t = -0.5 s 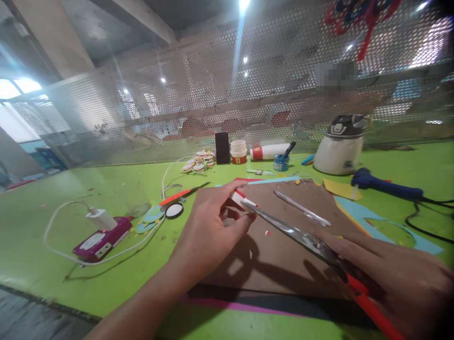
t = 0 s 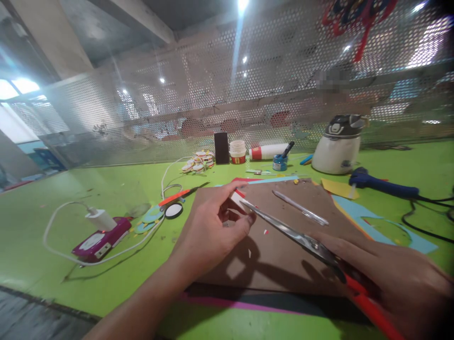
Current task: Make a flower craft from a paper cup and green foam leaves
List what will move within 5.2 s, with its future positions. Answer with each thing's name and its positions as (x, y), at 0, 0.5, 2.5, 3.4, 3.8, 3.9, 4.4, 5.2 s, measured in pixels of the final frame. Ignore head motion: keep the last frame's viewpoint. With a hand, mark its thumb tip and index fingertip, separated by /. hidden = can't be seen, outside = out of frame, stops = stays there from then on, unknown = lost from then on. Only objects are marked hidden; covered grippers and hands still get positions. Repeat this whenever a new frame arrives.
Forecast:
red and white paper cup base: (239, 200) (236, 200) (236, 206) (233, 217) (231, 219) (231, 221) (235, 222) (237, 223)
large scissors with red and yellow handles: (326, 255) (323, 253) (328, 243) (328, 242) (327, 245) (327, 245) (327, 248) (329, 249)
left hand: (254, 216)/(250, 185) (238, 212)/(245, 182) (225, 187)/(245, 202) (225, 187)/(249, 212) (226, 188)/(250, 216) (226, 188)/(250, 217) (231, 192)/(256, 223) (232, 191)/(254, 219)
right hand: (332, 268)/(305, 241) (331, 266)/(305, 243) (339, 261)/(313, 231) (330, 255)/(311, 226) (334, 256)/(305, 228) (334, 257)/(305, 230) (340, 258)/(305, 226) (339, 258)/(313, 243)

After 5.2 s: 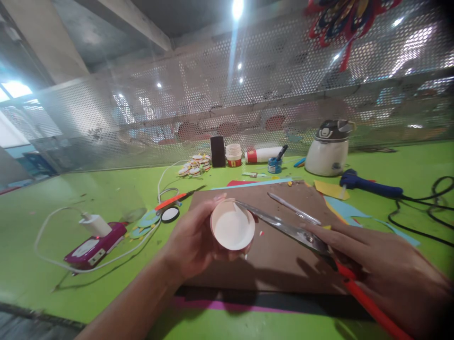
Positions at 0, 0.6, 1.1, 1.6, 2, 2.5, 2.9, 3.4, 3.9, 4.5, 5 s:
left hand: (227, 194)/(248, 220) (227, 193)/(251, 223) (227, 196)/(255, 228) (226, 196)/(254, 226) (226, 197)/(253, 227) (227, 198)/(252, 226) (228, 198)/(255, 230) (228, 200)/(246, 219) (229, 200)/(252, 226) (231, 200)/(248, 227) (229, 200)/(243, 221)
right hand: (330, 256)/(306, 243) (332, 254)/(304, 234) (330, 254)/(304, 229) (335, 255)/(307, 237) (333, 253)/(306, 230) (333, 251)/(304, 227) (336, 256)/(308, 236) (333, 253)/(306, 229) (333, 258)/(307, 236) (331, 259)/(301, 236) (319, 264)/(299, 239)

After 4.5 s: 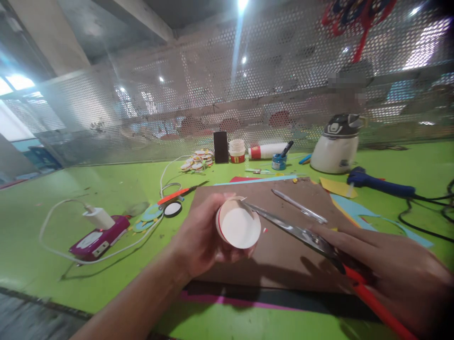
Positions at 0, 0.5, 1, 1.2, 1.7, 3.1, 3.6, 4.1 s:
red and white paper cup base: (238, 223) (238, 220) (231, 213) (244, 229) (279, 249) (289, 255) (292, 256) (293, 252)
large scissors with red and yellow handles: (326, 249) (325, 248) (323, 232) (341, 224) (347, 228) (339, 238) (332, 242) (349, 224)
left hand: (236, 195)/(253, 223) (234, 195)/(248, 217) (230, 190)/(247, 209) (249, 204)/(259, 217) (295, 266)/(292, 237) (302, 273)/(302, 242) (308, 274)/(303, 251) (303, 266)/(299, 238)
right hand: (338, 258)/(307, 233) (326, 263)/(304, 237) (322, 248)/(310, 230) (327, 239)/(320, 236) (326, 257)/(301, 215) (319, 258)/(297, 230) (320, 266)/(299, 237) (331, 241)/(313, 215)

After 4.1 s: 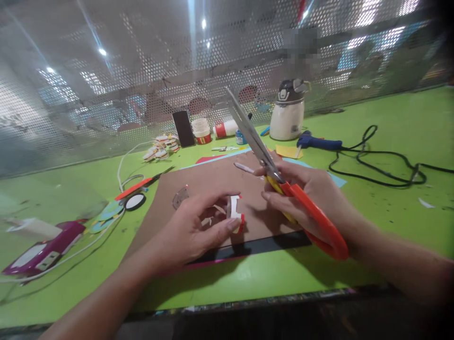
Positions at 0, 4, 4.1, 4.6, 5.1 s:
red and white paper cup base: (235, 212) (173, 183) (173, 182) (172, 182) (171, 179)
large scissors with red and yellow handles: (278, 178) hidden (271, 213) (272, 214) (277, 190)
left hand: (240, 220)/(242, 199) (178, 205)/(187, 166) (179, 204)/(187, 166) (179, 202)/(185, 169) (175, 202)/(179, 164)

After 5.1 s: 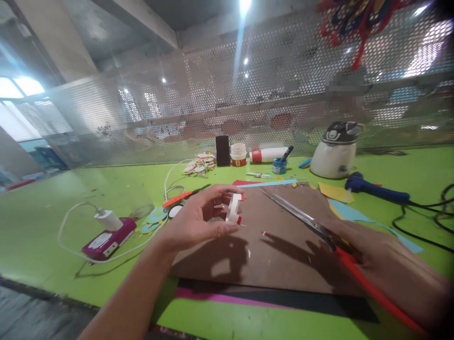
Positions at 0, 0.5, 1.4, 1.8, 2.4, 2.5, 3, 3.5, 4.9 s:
red and white paper cup base: (234, 209) (260, 226) (264, 239) (266, 243) (256, 220) (251, 217) (241, 202) (221, 183) (233, 219)
large scissors with red and yellow handles: (329, 238) (344, 234) (304, 230) (304, 233) (323, 221) (319, 224) (302, 242) (295, 254) hidden
left hand: (237, 233)/(241, 196) (273, 248)/(266, 214) (275, 261)/(274, 232) (282, 268)/(276, 239) (266, 243)/(263, 200) (264, 239)/(260, 197) (249, 219)/(247, 184) (230, 199)/(221, 168) (225, 192)/(246, 229)
right hand: (324, 247)/(311, 236) (316, 249)/(306, 221) (282, 249)/(272, 221) (283, 253)/(274, 226) (302, 236)/(297, 207) (299, 239)/(293, 216) (289, 247)/(282, 238) (279, 258)/(277, 249) unknown

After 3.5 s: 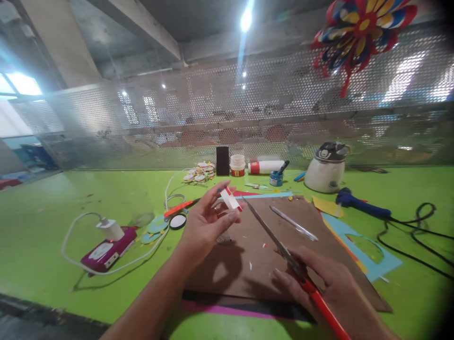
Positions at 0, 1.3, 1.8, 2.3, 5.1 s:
red and white paper cup base: (231, 199) (240, 233) (244, 235) (246, 236) (248, 220)
large scissors with red and yellow handles: (296, 267) hidden hidden hidden (330, 237)
left hand: (239, 214)/(230, 184) (233, 207)/(252, 243) (235, 208)/(261, 247) (238, 209)/(265, 246) (254, 231)/(252, 206)

